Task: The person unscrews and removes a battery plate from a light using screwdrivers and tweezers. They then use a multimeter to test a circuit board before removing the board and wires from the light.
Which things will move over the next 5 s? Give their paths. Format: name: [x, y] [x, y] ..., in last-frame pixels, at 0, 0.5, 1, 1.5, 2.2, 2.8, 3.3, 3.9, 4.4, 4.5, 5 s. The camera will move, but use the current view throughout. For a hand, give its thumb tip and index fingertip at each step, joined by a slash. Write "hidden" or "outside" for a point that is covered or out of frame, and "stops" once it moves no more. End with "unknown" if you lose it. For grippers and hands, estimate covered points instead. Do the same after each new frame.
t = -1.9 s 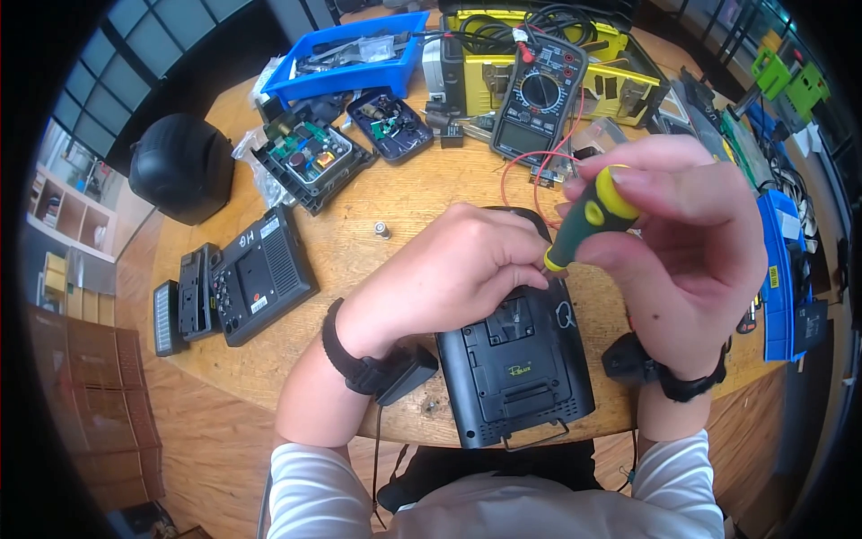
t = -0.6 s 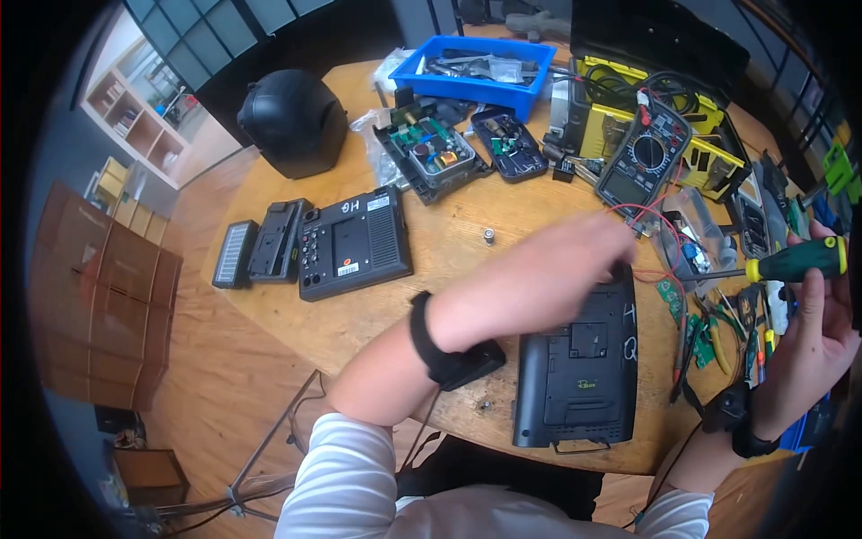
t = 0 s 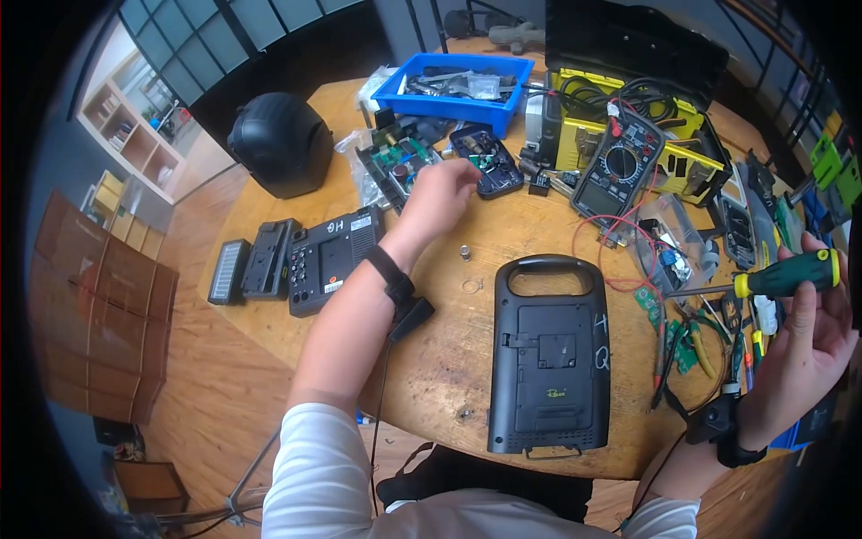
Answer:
green and yellow screwdriver: [760, 283] [748, 271] [622, 308] [623, 327] [605, 334] [605, 343] [610, 335] [602, 336] [606, 333] [613, 335] [602, 322]
left hand: [469, 187]/[474, 178] [477, 174]/[477, 165] [537, 324]/[547, 318] [527, 345]/[542, 334] stops
right hand: [799, 282]/[839, 251] [783, 282]/[830, 246] [653, 299]/[693, 231] [638, 330]/[688, 250] [618, 341]/[655, 282] [626, 344]/[654, 307] [665, 331]/[677, 304] [662, 322]/[668, 283] [675, 309]/[671, 290] [695, 311]/[683, 289] [651, 303]/[662, 267]

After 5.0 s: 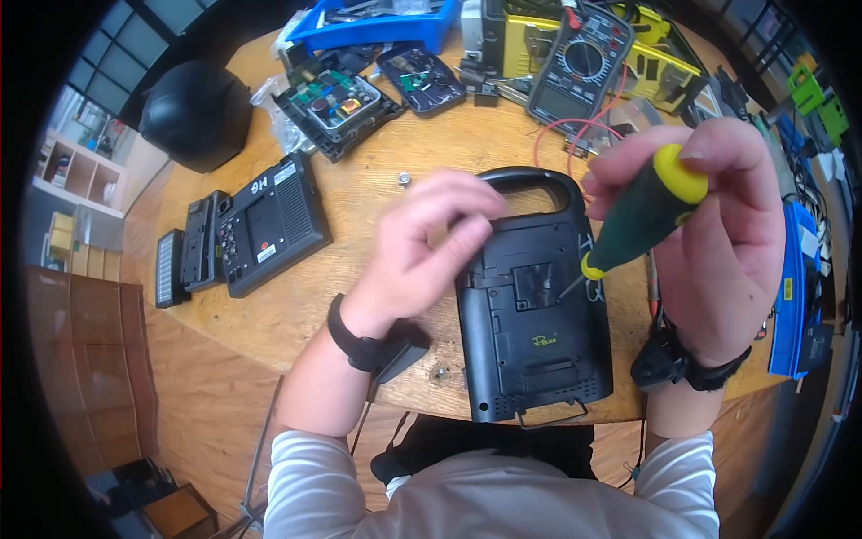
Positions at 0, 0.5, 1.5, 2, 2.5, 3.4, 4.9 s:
green and yellow screwdriver: [616, 245] [612, 254] [639, 242] [632, 253] [657, 254] [649, 209] [601, 252]
left hand: [478, 224]/[490, 216] [323, 143]/[338, 131] [354, 148]/[369, 137] [359, 145]/[377, 138] stops
right hand: [696, 210]/[696, 155] [700, 226]/[689, 147] [621, 281]/[684, 138] [649, 279]/[653, 164] [743, 247]/[671, 126] [692, 228]/[677, 141] [711, 246]/[707, 165]

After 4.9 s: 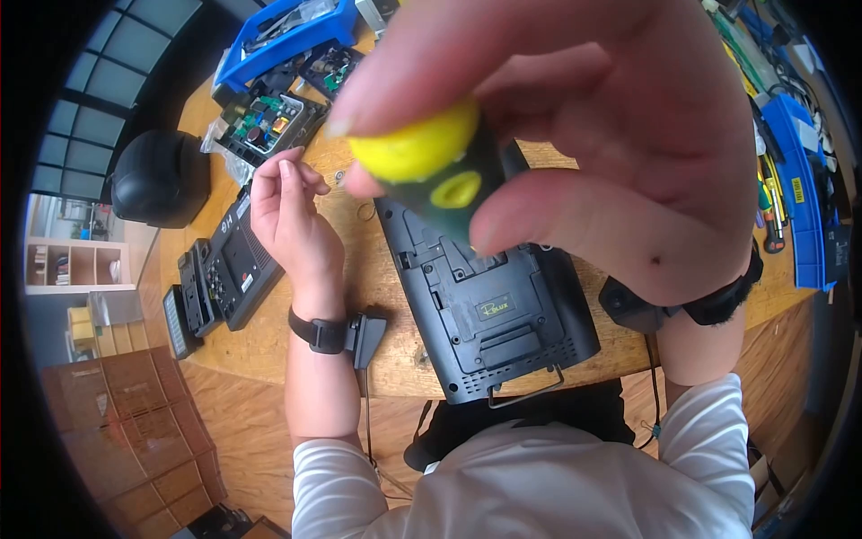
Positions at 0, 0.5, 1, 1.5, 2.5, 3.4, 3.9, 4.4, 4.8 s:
green and yellow screwdriver: [455, 202] [470, 194] [494, 131] [487, 143] [478, 134] [489, 205] [483, 215] [463, 176] [500, 174]
right hand: [631, 144]/[586, 35] [634, 119]/[595, 22] [615, 132]/[574, 26] [602, 126]/[564, 20] [645, 132]/[615, 41] [560, 109]/[529, 7] [508, 136]/[485, 11] [591, 81]/outside [656, 95]/outside

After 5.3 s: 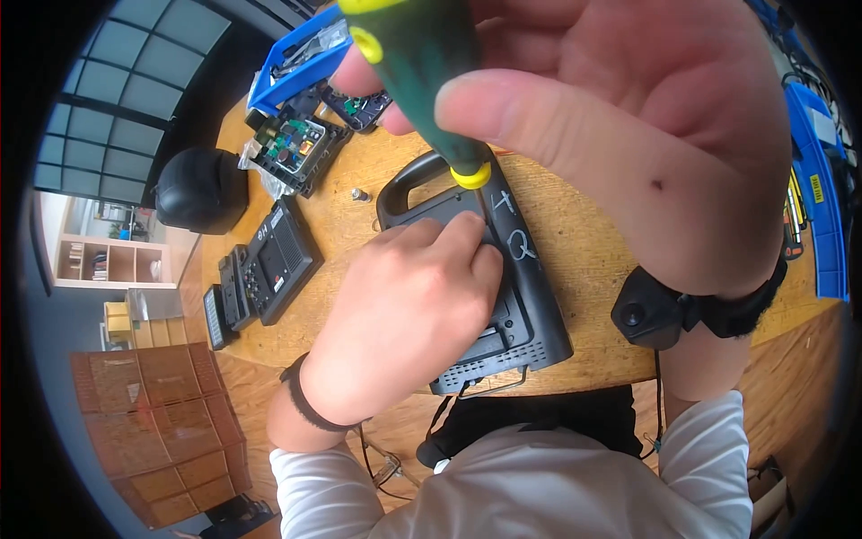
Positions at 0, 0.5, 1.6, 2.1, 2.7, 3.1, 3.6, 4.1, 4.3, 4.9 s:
green and yellow screwdriver: [453, 140] [489, 115] [594, 181] [600, 188] [562, 195] [508, 202] [432, 210] [358, 231] [392, 202] [567, 167]
left hand: [463, 286]/[460, 278] [458, 274]/[454, 266] [437, 286]/[467, 265] [459, 278]/[472, 266] [453, 289]/[464, 246] [456, 293]/[469, 254] [455, 290]/[470, 253] [463, 271]/[470, 248] [467, 273]/[467, 238] [459, 274]/[462, 256]
right hand: [607, 109]/outside [598, 96]/outside [629, 127]/[622, 86] [642, 134]/[633, 98] [621, 156]/[623, 69] [543, 165]/[544, 54] [446, 209]/[416, 84] [352, 199]/[323, 84] [351, 237]/[300, 134] [573, 131]/[565, 88]

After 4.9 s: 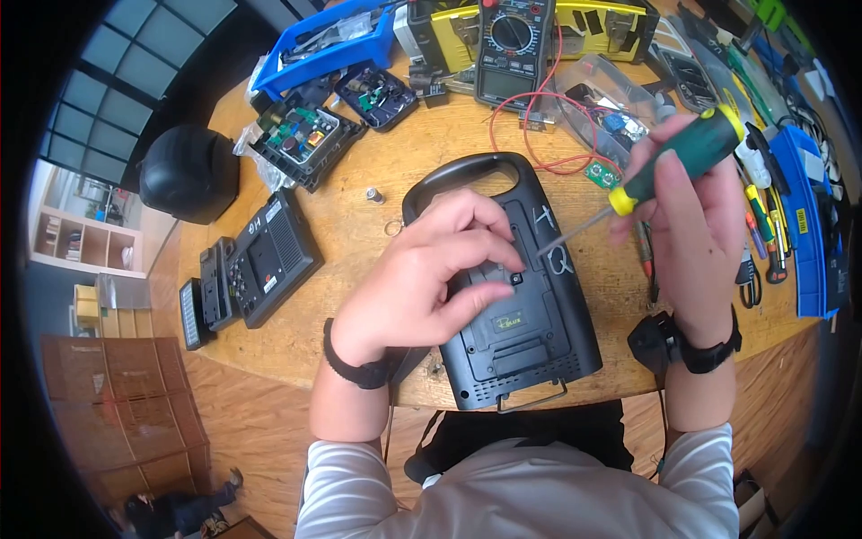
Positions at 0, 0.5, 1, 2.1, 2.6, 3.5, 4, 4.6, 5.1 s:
green and yellow screwdriver: [636, 191] [626, 223] [641, 216] [659, 217] [623, 231] [555, 220] [513, 216] [519, 194] [561, 281]
left hand: [505, 285]/[511, 266] [503, 300]/[507, 280] [502, 290]/[515, 272] [489, 298]/[535, 265] [493, 299]/[508, 265] [494, 293]/[514, 265] [514, 275]/[521, 255] [518, 270]/[508, 249] [490, 290]/[495, 258]
right hand: [648, 161]/[641, 121] [634, 186]/[646, 177] [656, 173]/[663, 170] [675, 176]/[684, 169] [635, 199]/[651, 171] [524, 249]/[522, 187] [506, 268]/[476, 135] [517, 236]/[498, 118] [562, 281]/[551, 258]

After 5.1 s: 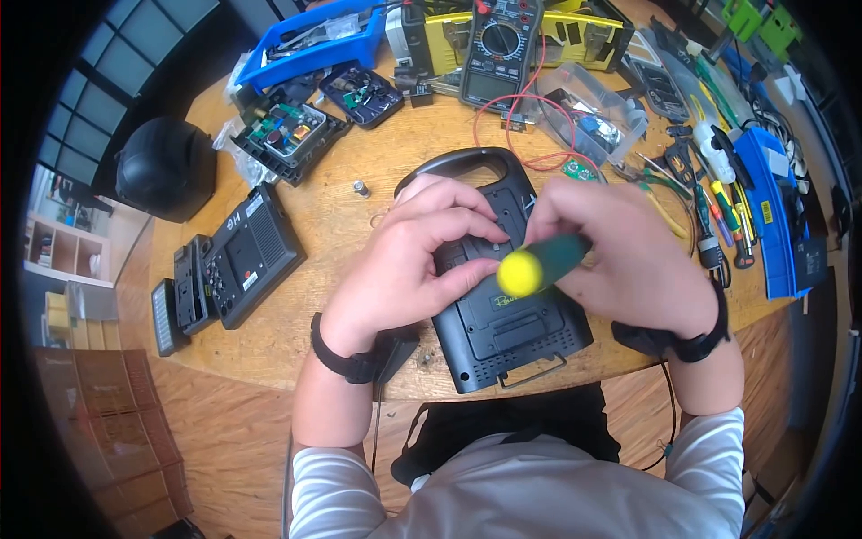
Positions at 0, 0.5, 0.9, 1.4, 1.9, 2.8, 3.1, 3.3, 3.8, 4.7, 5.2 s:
green and yellow screwdriver: [560, 253] [528, 301] [645, 201] [617, 227] [614, 244] [689, 231] [689, 243] [684, 250] [653, 241] [565, 176] [558, 182]
left hand: [488, 270]/[493, 239] [488, 271]/[493, 240] [486, 271]/[496, 246] [484, 270]/[500, 245] [480, 270]/[503, 248] [507, 282]/[507, 272] [517, 275]/[511, 265] [512, 278]/[508, 265] [508, 260]/[503, 249] [492, 266]/[511, 246] [491, 265]/[510, 246]
right hand: [559, 256]/[552, 231] [549, 279]/[531, 257] [646, 167]/[623, 174] [626, 185]/[609, 205] [633, 209]/[610, 220] [680, 203]/[668, 226] [679, 215]/[673, 238] [670, 223]/[668, 246] [640, 220]/[647, 237] [536, 200]/[549, 121] [529, 218]/[537, 134]

